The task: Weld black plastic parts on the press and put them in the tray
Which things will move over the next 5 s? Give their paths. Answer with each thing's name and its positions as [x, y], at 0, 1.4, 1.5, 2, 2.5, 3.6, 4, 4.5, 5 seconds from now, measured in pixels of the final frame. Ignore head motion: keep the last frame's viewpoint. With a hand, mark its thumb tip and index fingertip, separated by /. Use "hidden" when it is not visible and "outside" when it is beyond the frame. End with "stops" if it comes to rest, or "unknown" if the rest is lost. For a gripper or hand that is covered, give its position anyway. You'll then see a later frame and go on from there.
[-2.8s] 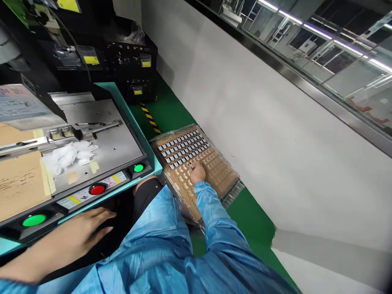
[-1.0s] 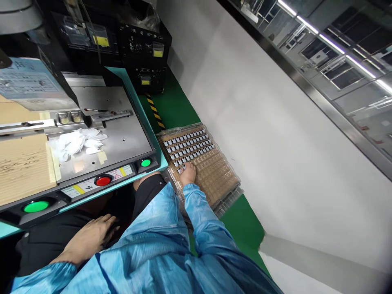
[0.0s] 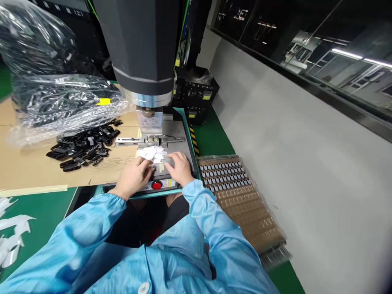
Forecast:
small white plastic insert: hidden [154, 156] [154, 156] [149, 157] [146, 137] hidden hidden hidden hidden
small white plastic insert: hidden [160, 155] [160, 155] [155, 154] [162, 140] hidden hidden hidden hidden
black plastic part: hidden hidden hidden hidden hidden hidden [99, 156] [104, 162] [107, 161]
left hand: [154, 169]/[151, 166] [156, 158]/[155, 160] [156, 158]/[154, 161] [151, 157]/[150, 161] [147, 140]/[147, 141] [126, 155]/[125, 149] [99, 163]/[100, 164] [97, 166]/[105, 165] [110, 165]/[111, 163]
right hand: [167, 163]/[167, 157] [158, 158]/[159, 155] [157, 157]/[159, 156] [153, 154]/[153, 153] [164, 142]/[162, 140] [159, 146]/[153, 138] [110, 153]/[106, 148] [120, 150]/[116, 153] [118, 161]/[117, 158]

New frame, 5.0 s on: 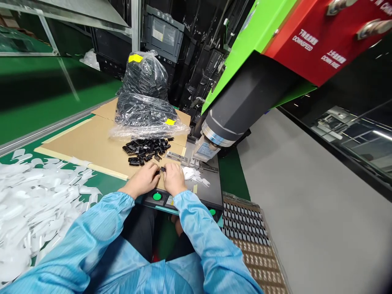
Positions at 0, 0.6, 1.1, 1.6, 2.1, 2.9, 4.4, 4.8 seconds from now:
black plastic part: [159, 170] [172, 166] [193, 162] [193, 162] hidden hidden [193, 161] [197, 175]
black plastic part: [163, 169] [194, 168] [198, 164] [198, 163] hidden hidden [199, 163] [208, 181]
left hand: [159, 174]/[159, 173] [172, 169]/[171, 166] [194, 166]/[192, 164] [170, 186]/[172, 170] [158, 196]/[165, 179] [161, 181]/[163, 172] [200, 166]/[197, 161] [199, 178]/[194, 172]
right hand: [164, 173]/[164, 169] [193, 171]/[191, 166] [197, 168]/[197, 163] [218, 198]/[220, 185] [210, 210]/[216, 193] [200, 190]/[203, 179] [197, 161]/[199, 158] [204, 184]/[205, 178]

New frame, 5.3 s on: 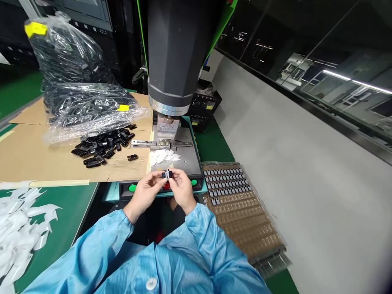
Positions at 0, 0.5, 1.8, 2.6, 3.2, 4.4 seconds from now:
black plastic part: [165, 175] [164, 177] [161, 184] [160, 185] [155, 174] hidden
black plastic part: [170, 174] [169, 177] [167, 181] [165, 184] [185, 160] [185, 146]
left hand: [166, 179]/[164, 173] [166, 181]/[164, 175] [168, 186]/[167, 181] [165, 188]/[164, 185] [158, 177]/[155, 177] unknown
right hand: [169, 179]/[170, 170] [167, 181]/[169, 173] [170, 181]/[171, 180] [163, 190]/[163, 177] [187, 166]/[191, 162] [189, 150]/[190, 149]

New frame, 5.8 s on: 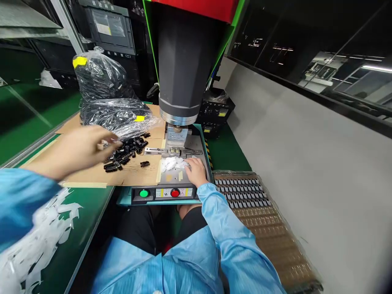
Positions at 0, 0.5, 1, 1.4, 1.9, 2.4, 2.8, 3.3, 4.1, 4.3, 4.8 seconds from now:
black plastic part: [145, 164] [145, 164] [145, 164] [145, 164] [145, 164] [144, 164] [182, 154] [178, 149] hidden hidden hidden
black plastic part: hidden hidden hidden hidden hidden hidden [128, 160] [119, 159] [144, 167] [145, 165] [163, 152]
small white plastic insert: hidden [195, 159] [195, 159] [178, 150] hidden hidden hidden hidden hidden hidden hidden
small white plastic insert: hidden hidden [178, 160] [174, 150] hidden hidden hidden hidden hidden hidden hidden
left hand: [123, 142]/[118, 141] [185, 168]/[186, 166] [178, 162]/[179, 161] [173, 154]/[174, 155] [169, 159]/[170, 153] [116, 166]/[124, 161] [119, 165]/[124, 165] [114, 159]/[119, 157] [141, 167]/[139, 168] [146, 166]/[142, 164] [161, 155]/[161, 153]
right hand: [186, 166]/[183, 162] [197, 161]/[196, 161] [197, 161]/[195, 159] [178, 156]/[175, 151] [175, 159]/[174, 150] [147, 165]/[145, 164] [182, 156]/[179, 151] [179, 155]/[178, 148] [182, 158]/[178, 148] stops

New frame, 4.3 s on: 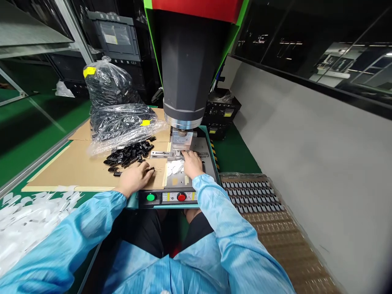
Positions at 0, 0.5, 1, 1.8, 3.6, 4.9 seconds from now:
black plastic part: hidden hidden [183, 154] [183, 153] [185, 154] [189, 194]
black plastic part: [151, 169] [168, 156] [179, 154] [178, 153] hidden [183, 193]
left hand: [152, 170]/[148, 168] [166, 160]/[166, 157] [180, 158]/[178, 153] [152, 194]/[155, 172] unknown
right hand: [188, 161]/[182, 152] [187, 161]/[182, 152] [186, 160]/[182, 153] [207, 189]/[208, 169] [182, 156]/[186, 147] [186, 198]/[189, 189]

